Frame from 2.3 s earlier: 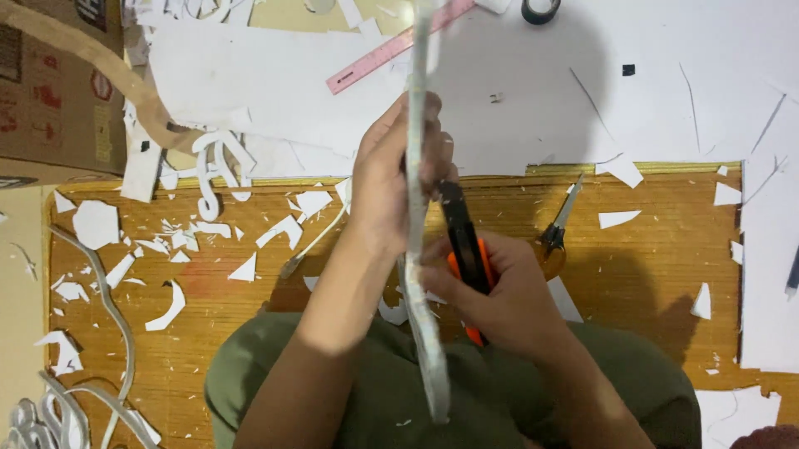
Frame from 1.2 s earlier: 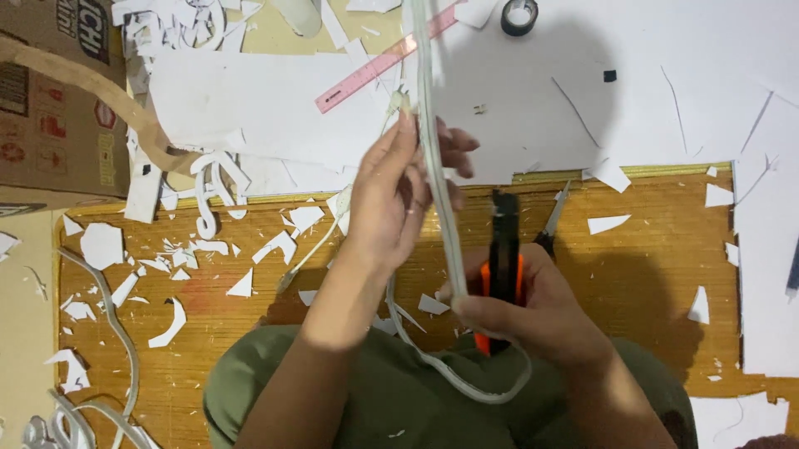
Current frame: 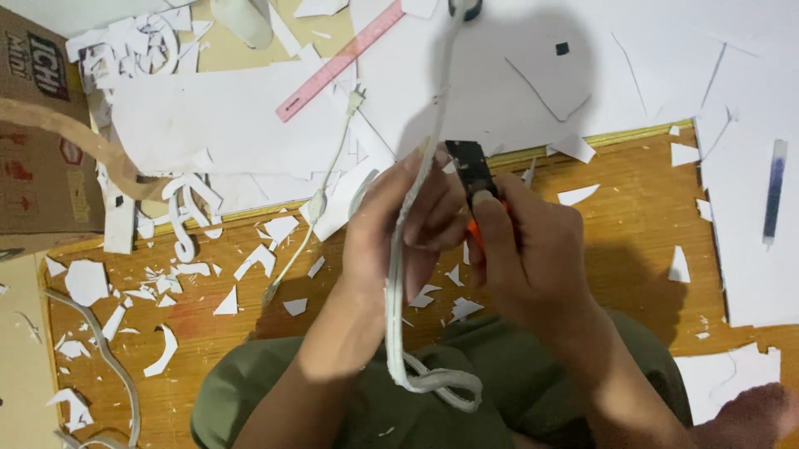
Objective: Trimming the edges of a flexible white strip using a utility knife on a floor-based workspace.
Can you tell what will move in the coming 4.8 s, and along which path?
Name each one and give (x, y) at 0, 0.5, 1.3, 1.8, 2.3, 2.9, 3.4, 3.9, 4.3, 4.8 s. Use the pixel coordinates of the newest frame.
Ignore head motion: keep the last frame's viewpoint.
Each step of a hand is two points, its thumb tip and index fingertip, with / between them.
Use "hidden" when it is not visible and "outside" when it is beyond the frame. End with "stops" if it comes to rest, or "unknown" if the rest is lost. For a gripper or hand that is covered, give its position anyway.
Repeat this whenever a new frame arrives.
flexible white LED strip: (403, 218) (415, 227) (412, 230) (414, 233) (414, 236) (382, 206) (430, 214) (380, 225) (356, 245) (429, 195)
orange and black utility knife: (478, 200) (465, 205) (447, 220) (444, 215) (439, 213) (443, 251) (487, 243) (453, 252) (460, 265) (501, 232)
left hand: (414, 155)/(446, 162) (428, 181)/(451, 171) (416, 162)/(445, 170) (413, 158)/(443, 177) (410, 155)/(433, 177) (295, 125)/(365, 130) (341, 115)/(390, 126) (344, 121)/(380, 167) (207, 129)/(285, 167) (383, 130)/(409, 139)
right hand: (482, 204)/(463, 220) (472, 206)/(450, 180) (455, 218)/(454, 243) (453, 218)/(451, 223) (450, 224)/(445, 223) (402, 281)/(425, 284) (441, 262)/(445, 252) (412, 282)/(410, 274) (421, 296)/(446, 311) (444, 243)/(457, 246)

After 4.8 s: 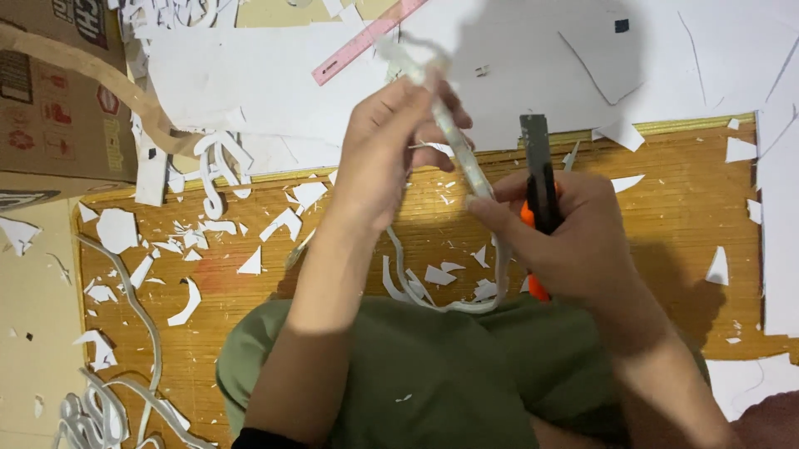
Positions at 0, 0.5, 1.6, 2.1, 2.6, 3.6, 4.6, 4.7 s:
flexible white LED strip: (468, 162) (395, 197) (272, 200) (270, 96) (289, 112) (349, 102) (306, 83) (321, 79)
orange and black utility knife: (541, 206) (473, 257) (435, 263) (390, 171) (415, 241) (495, 220) (479, 206) (478, 200)
left hand: (428, 87)/(452, 101) (358, 116)/(393, 137) (62, 129)/(137, 96) (319, 168)/(256, 80) (112, 15)/(137, 15) (326, 78)/outside (361, 96)/(359, 56) (398, 124)/(414, 101)
right hand: (479, 213)/(491, 218) (425, 256)/(435, 232) (392, 282)/(426, 296) (343, 211)/(396, 233) (355, 297)/(387, 286) (434, 286)/(502, 275) (446, 223)/(430, 212) (448, 210)/(437, 213)

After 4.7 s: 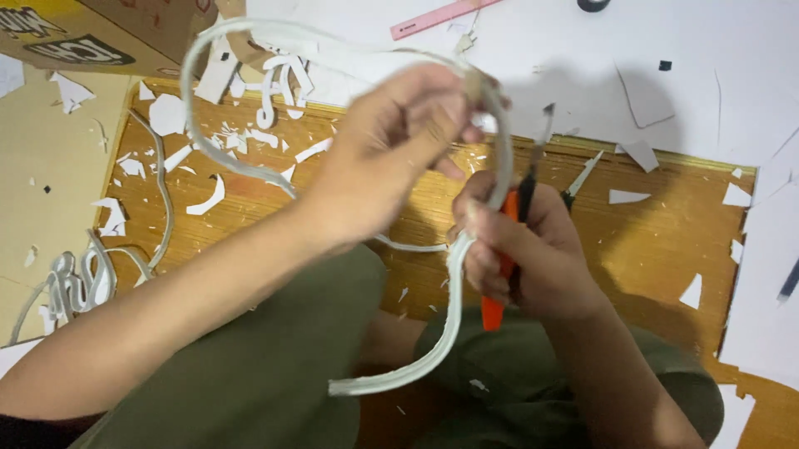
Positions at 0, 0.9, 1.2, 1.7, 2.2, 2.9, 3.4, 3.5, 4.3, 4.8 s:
flexible white LED strip: (399, 50) (414, 11) (483, 88) (444, 130) (433, 156) (435, 179) (452, 155) (458, 163) (434, 158) (421, 160)
orange and black utility knife: (512, 218) (518, 230) (510, 226) (497, 225) (486, 230) (480, 234) (495, 229) (499, 228) (477, 217) (467, 206)
left hand: (463, 118)/(483, 100) (452, 29)/(451, 54) (458, 67)/(533, 119) (446, 83)/(471, 139) (431, 83)/(467, 158) (439, 88)/(490, 146) (432, 116)/(516, 116) (444, 121)/(515, 138) (443, 104)/(463, 165) (454, 99)/(488, 161)
right hand: (479, 219)/(466, 220) (455, 238)/(452, 226) (451, 220)/(449, 206) (446, 226)/(440, 191) (434, 233)/(428, 209) (440, 233)/(440, 202) (461, 230)/(446, 215) (463, 234)/(445, 209) (489, 202)/(455, 227) (473, 193)/(466, 243)

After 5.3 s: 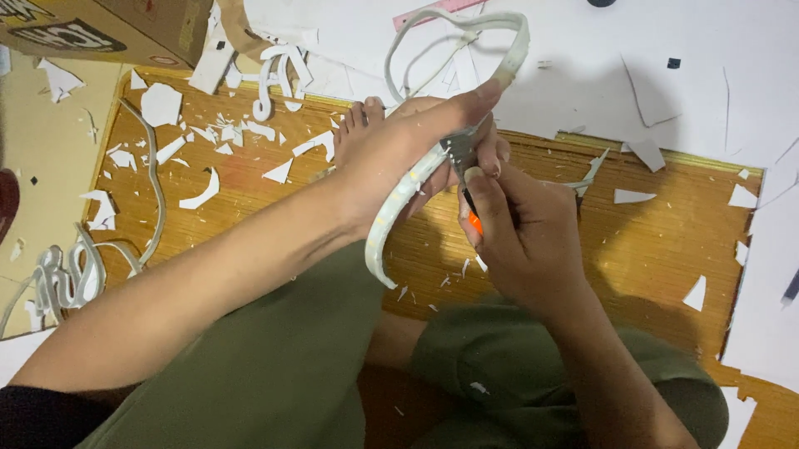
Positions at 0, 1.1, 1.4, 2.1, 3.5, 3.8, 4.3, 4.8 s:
flexible white LED strip: (437, 153) (438, 157) (444, 146) (453, 141) (447, 141) (448, 141) (442, 147) (450, 144)
orange and black utility knife: (472, 200) (463, 199) (443, 211) (458, 202) (464, 203) (465, 204) (471, 204) (463, 204)
left hand: (480, 90)/(494, 167) (478, 84)/(481, 177) (473, 95)/(453, 165) (473, 99)/(464, 169) (476, 84)/(473, 179) (483, 86)/(470, 177) (478, 98)/(481, 170) (481, 100)/(481, 159)
right hand: (477, 183)/(472, 222) (469, 181)/(453, 222) (447, 197)/(447, 242) (462, 189)/(462, 232) (472, 188)/(464, 232) (470, 187)/(464, 233) (478, 178)/(464, 230) (468, 185)/(464, 234)

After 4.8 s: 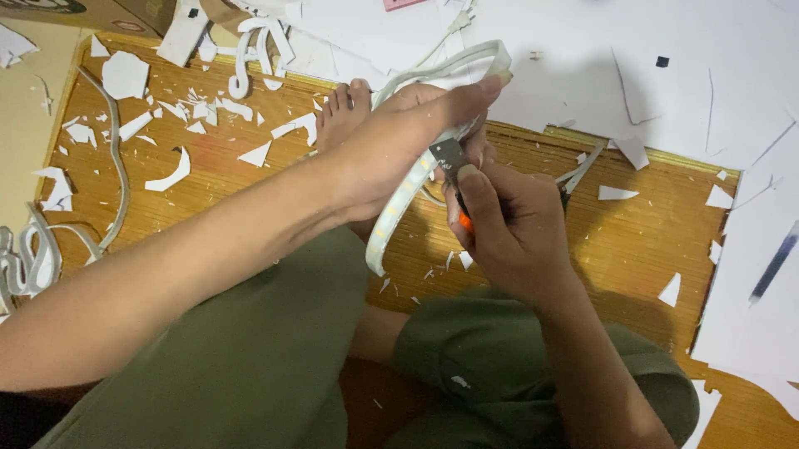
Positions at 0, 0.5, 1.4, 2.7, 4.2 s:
flexible white LED strip: (449, 133) (446, 135) (449, 130) (435, 135) (434, 111)
orange and black utility knife: (459, 197) (460, 197) (459, 193) (433, 206) (467, 219)
left hand: (485, 88)/(481, 151) (483, 88)/(478, 151) (475, 68)/(479, 149) (471, 63)/(448, 145) (419, 16)/(447, 113)
right hand: (466, 177)/(459, 228) (468, 175)/(453, 224) (475, 176)/(446, 209) (440, 194)/(434, 236) (412, 226)/(452, 239)

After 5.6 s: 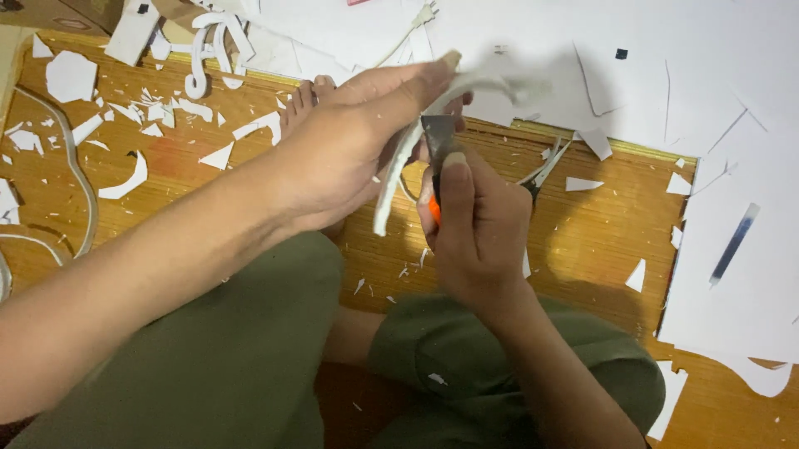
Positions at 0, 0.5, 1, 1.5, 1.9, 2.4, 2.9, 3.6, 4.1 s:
flexible white LED strip: (443, 100) (451, 109) (440, 107) (426, 106) (415, 107) (418, 111) (414, 121) (448, 128) (438, 142)
orange and black utility knife: (437, 177) (414, 184) (397, 203) (395, 202) (395, 197) (368, 224) (409, 212) (499, 213) (485, 179)
left hand: (428, 79)/(470, 84) (434, 92)/(474, 122) (434, 75)/(481, 95) (430, 77)/(472, 108) (428, 74)/(460, 101) (430, 81)/(465, 107) (429, 91)/(459, 120) (438, 102)/(420, 166) (426, 97)/(437, 154)
right hand: (451, 166)/(425, 205) (426, 176)/(398, 210) (397, 207)/(394, 238) (407, 192)/(381, 221) (406, 190)/(388, 226) (377, 214)/(366, 222) (412, 208)/(406, 246) (474, 182)/(469, 206) (459, 162)/(473, 137)

